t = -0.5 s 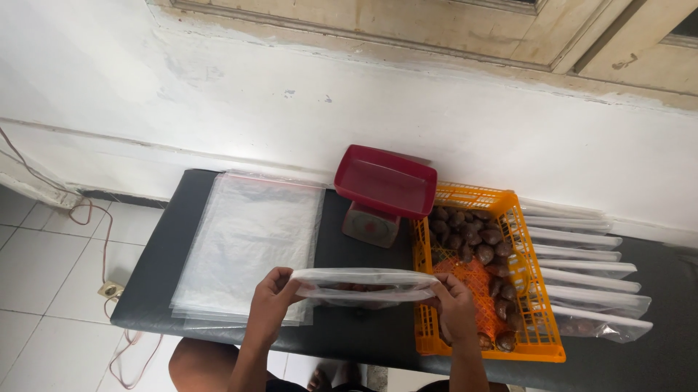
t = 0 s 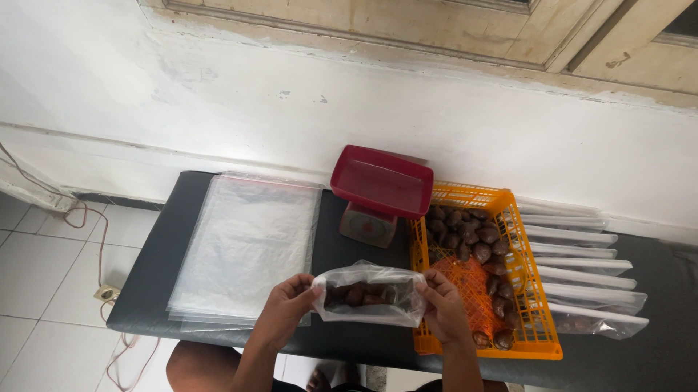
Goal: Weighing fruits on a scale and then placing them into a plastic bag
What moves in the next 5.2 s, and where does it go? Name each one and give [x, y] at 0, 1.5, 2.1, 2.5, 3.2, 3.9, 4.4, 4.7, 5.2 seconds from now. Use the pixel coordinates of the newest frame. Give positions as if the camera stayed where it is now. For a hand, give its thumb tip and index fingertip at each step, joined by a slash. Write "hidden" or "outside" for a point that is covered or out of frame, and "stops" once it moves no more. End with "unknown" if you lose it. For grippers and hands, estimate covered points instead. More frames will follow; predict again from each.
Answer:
clear zip bag with brown fruits: [369, 295] [369, 288] [371, 281] [370, 285] [373, 280] [370, 285] [366, 294] [354, 296] [272, 223]
left hand: [320, 286]/[321, 286] [311, 275]/[315, 267] [307, 270]/[306, 264] [318, 274]/[312, 276] [305, 266]/[307, 262] [293, 269]/[294, 269] [267, 278]/[279, 271] [260, 300]/[263, 265] [165, 192]/[184, 186]
right hand: [420, 285]/[422, 280] [432, 278]/[436, 276] [448, 269]/[442, 266] [430, 275]/[436, 274] [453, 272]/[449, 265] [445, 279]/[451, 282] [470, 280]/[469, 270] [459, 272]/[464, 253] [359, 145]/[355, 147]

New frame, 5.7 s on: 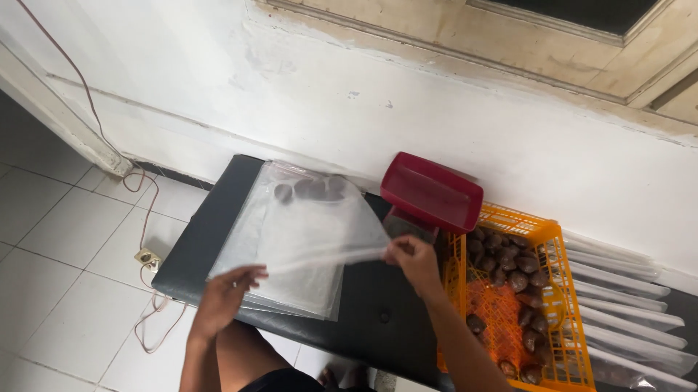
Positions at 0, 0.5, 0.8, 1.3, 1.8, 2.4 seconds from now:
clear zip bag with brown fruits: [311, 226] [312, 246] [310, 241] [308, 247] stops
left hand: [254, 271]/[266, 269] [265, 278]/[269, 267] [323, 235]/[313, 215] [317, 231]/[304, 218] [287, 220]/[273, 211] [295, 240]/[274, 229]
right hand: [389, 247]/[390, 243] [379, 272]/[379, 276] [349, 232]/[354, 212] [324, 234]/[330, 220] [330, 225]/[340, 214] [323, 232]/[341, 214]

